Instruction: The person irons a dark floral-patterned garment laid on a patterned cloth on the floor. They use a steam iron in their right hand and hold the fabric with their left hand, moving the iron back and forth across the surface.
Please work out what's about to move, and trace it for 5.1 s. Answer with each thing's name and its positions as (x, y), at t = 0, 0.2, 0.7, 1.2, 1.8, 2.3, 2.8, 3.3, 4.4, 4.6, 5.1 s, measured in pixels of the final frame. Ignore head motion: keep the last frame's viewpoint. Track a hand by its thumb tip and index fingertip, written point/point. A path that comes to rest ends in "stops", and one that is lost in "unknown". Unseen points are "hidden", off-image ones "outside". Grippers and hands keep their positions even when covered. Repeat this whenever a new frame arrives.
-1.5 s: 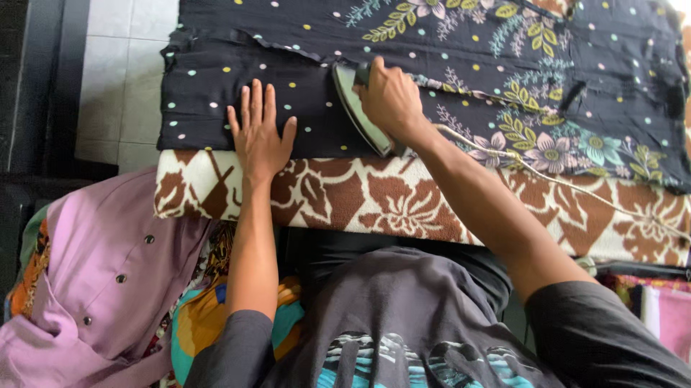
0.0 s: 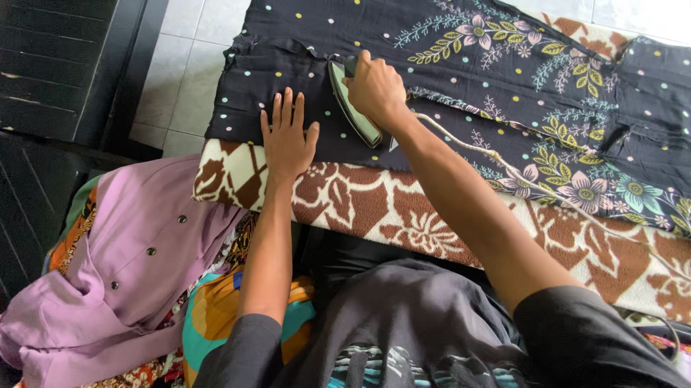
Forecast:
pale green clothes iron with dark handle: (361, 103) (365, 119) (351, 114) (352, 153) (345, 152) (349, 99) (341, 107) (347, 109) (380, 117) (376, 96) (424, 136)
left hand: (315, 123)/(300, 95) (309, 122)/(299, 93) (306, 121)/(298, 91) (255, 125)/(241, 96) (259, 125)/(223, 99) (270, 125)/(226, 96) (272, 126)/(260, 90) (291, 117)/(272, 86) (293, 119)/(272, 87) (292, 118)/(272, 88) (305, 119)/(275, 87)
right hand: (345, 79)/(366, 68) (349, 101)/(370, 88) (331, 95)/(353, 83) (337, 155)/(347, 135) (327, 150)/(341, 133) (331, 80)/(353, 69) (323, 91)/(346, 77) (331, 91)/(353, 79) (370, 97)/(391, 89) (362, 74)/(385, 63) (417, 115)/(439, 107)

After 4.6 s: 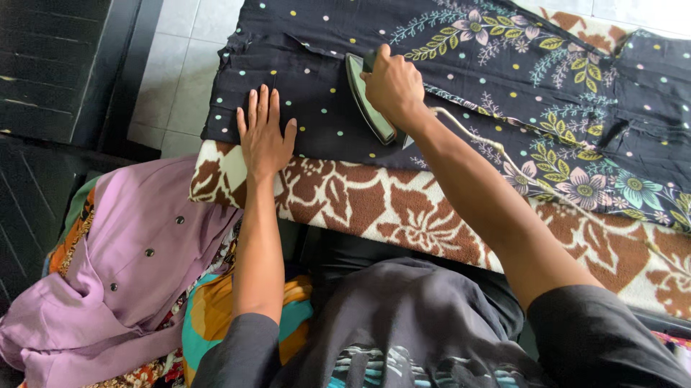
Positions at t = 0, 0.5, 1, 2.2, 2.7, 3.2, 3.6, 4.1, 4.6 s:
pale green clothes iron with dark handle: (377, 97) (426, 137) (418, 111) (393, 130) (397, 133) (366, 90) (396, 119) (358, 88) (360, 91)
left hand: (292, 121)/(271, 90) (305, 121)/(274, 89) (345, 109)/(328, 75) (334, 113)/(318, 80) (333, 113)/(317, 80) (332, 115)/(310, 81) (336, 112)/(308, 80) (333, 113)/(305, 78) (333, 111)/(304, 74)
right hand: (363, 75)/(385, 63) (419, 115)/(441, 107) (412, 87)/(433, 77) (378, 115)/(399, 104) (379, 126)/(405, 113) (344, 76)/(364, 57) (379, 111)/(403, 97) (340, 77)/(360, 56) (341, 80)/(360, 58)

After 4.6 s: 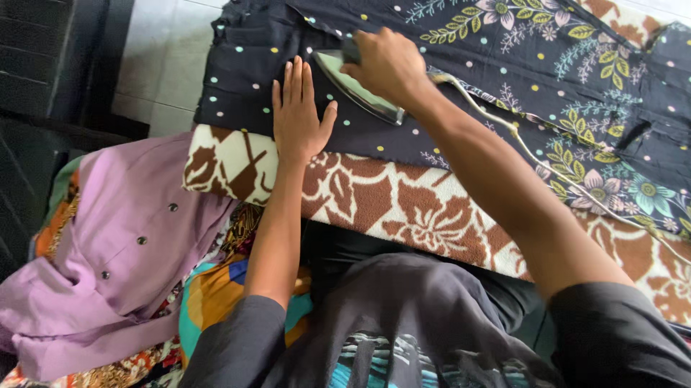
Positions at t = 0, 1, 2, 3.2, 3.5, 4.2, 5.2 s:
pale green clothes iron with dark handle: (361, 83) (358, 65) (380, 87) (359, 76) (378, 134) (377, 142) (376, 109)
left hand: (332, 103)/(302, 62) (308, 105)/(286, 69) (308, 103)/(286, 67) (306, 104)/(284, 69) (307, 102)/(285, 69) (278, 130)/(264, 96) (250, 127)/(198, 99)
right hand: (341, 70)/(362, 48) (341, 64)/(358, 36) (367, 87)/(384, 63) (340, 51)/(364, 39) (362, 126)/(385, 112) (361, 140)/(379, 127) (358, 98)/(385, 82)

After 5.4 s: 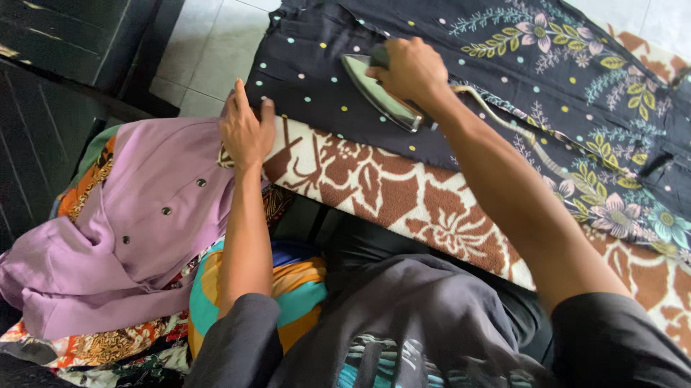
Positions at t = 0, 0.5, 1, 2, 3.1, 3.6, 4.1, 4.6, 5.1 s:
pale green clothes iron with dark handle: (385, 89) (334, 102) (314, 96) (283, 94) (342, 35) (326, 30) (298, 59) (283, 79) (274, 93)
left hand: (268, 105)/(234, 82) (244, 93)/(227, 78) (243, 96)/(223, 82) (239, 95)/(210, 84) (234, 96)/(230, 88) (230, 93)/(228, 86) (225, 91)/(220, 82) (223, 96)/(216, 79) (220, 98)/(212, 81)
right hand: (366, 74)/(392, 61) (315, 96)/(338, 75) (295, 91)/(314, 69) (264, 87)/(280, 65) (320, 7)/outside (306, 6)/outside (275, 42)/(302, 25) (261, 72)/(286, 52) (252, 89)/(272, 68)

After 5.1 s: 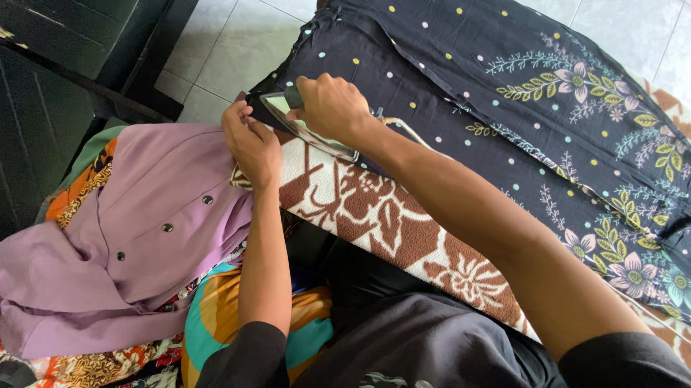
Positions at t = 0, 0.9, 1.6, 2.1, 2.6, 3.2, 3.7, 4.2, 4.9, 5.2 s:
pale green clothes iron with dark handle: (309, 122) (300, 118) (302, 116) (308, 122) (321, 113) (344, 93) (363, 73) (376, 59) (393, 69) (397, 68)
left hand: (251, 121)/(244, 103) (256, 127)/(247, 108) (264, 126)/(251, 112) (266, 125)/(254, 116) (270, 121)/(257, 119) stops
right hand: (287, 117)/(309, 95) (276, 103)/(301, 86) (279, 101)/(302, 86) (288, 106)/(311, 91) (301, 99)/(325, 84) (324, 72)/(353, 65) (345, 48)/(374, 39) (360, 30)/(391, 24) (377, 43)/(406, 37) (382, 44)/(411, 39)

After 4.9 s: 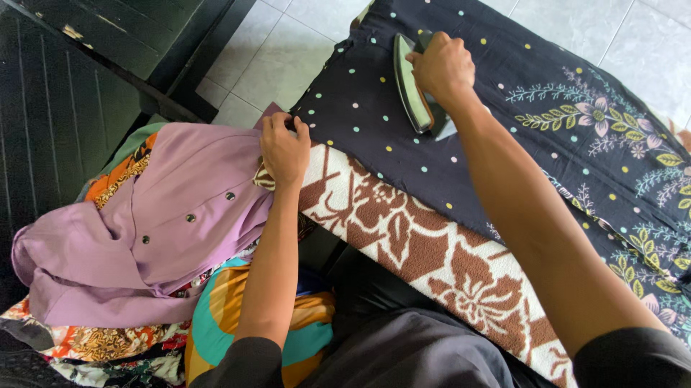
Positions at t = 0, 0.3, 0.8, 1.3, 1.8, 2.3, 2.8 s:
pale green clothes iron with dark handle: (421, 84) (425, 83) (438, 108) (414, 109) (361, 112) (332, 122) (325, 132)
left hand: (299, 119)/(288, 118) (297, 121)/(287, 121) (297, 119)/(287, 119) (294, 119)/(286, 118) (285, 123)/(279, 111) (281, 132)/(278, 112) (281, 157)/(280, 144)
right hand: (408, 58)/(437, 55) (413, 59)/(441, 57) (425, 83)/(456, 79) (403, 86)/(434, 75) (341, 96)/(366, 83) (311, 112)/(332, 93) (305, 123)/(325, 105)

